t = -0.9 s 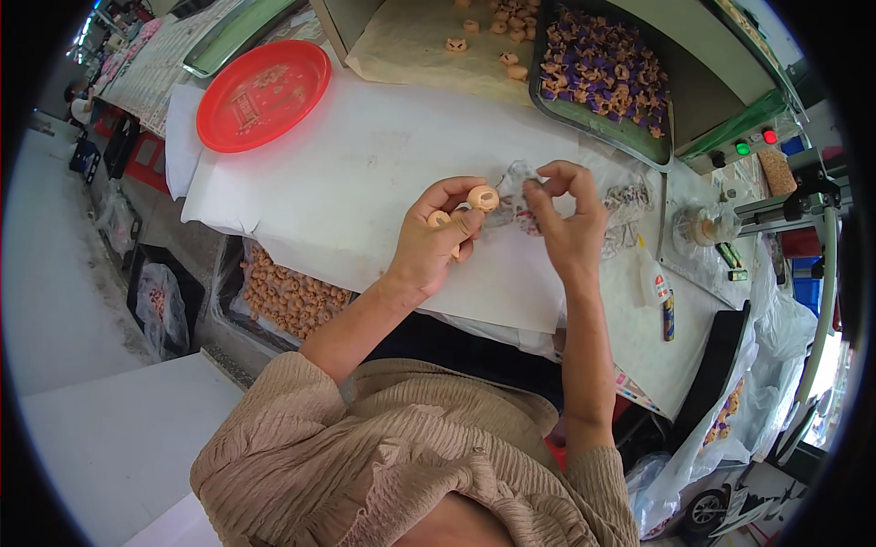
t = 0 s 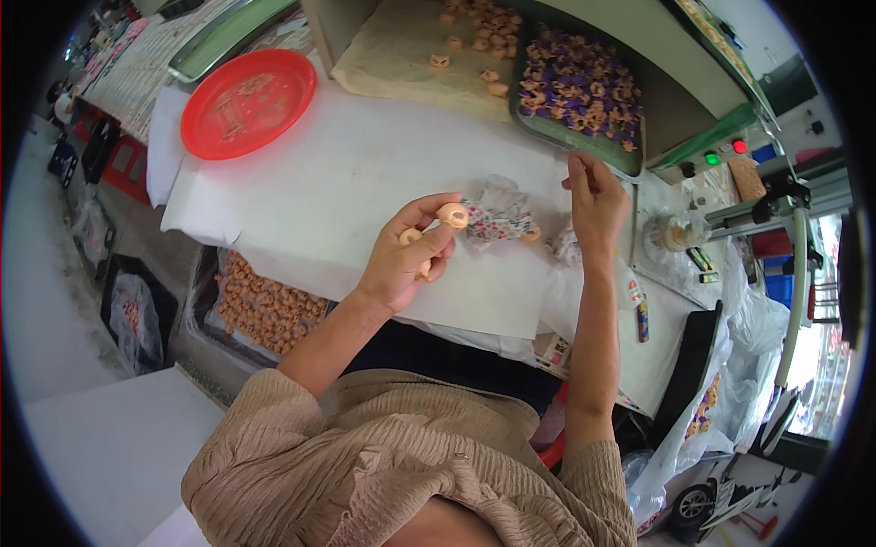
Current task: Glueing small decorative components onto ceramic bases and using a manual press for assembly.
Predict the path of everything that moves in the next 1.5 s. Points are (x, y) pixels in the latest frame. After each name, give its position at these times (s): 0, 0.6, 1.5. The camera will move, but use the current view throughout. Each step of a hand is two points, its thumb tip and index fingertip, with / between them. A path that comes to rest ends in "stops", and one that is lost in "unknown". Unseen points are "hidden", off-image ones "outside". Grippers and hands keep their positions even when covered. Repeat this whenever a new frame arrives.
bunch of peach ceramic bases: (437, 228) (444, 233) (538, 303)
left hand: (450, 227)/(458, 199) (451, 222)/(469, 206) (552, 302)/(561, 291)
right hand: (574, 163)/(573, 156) (564, 115)/(567, 102) (587, 304)/(579, 280)

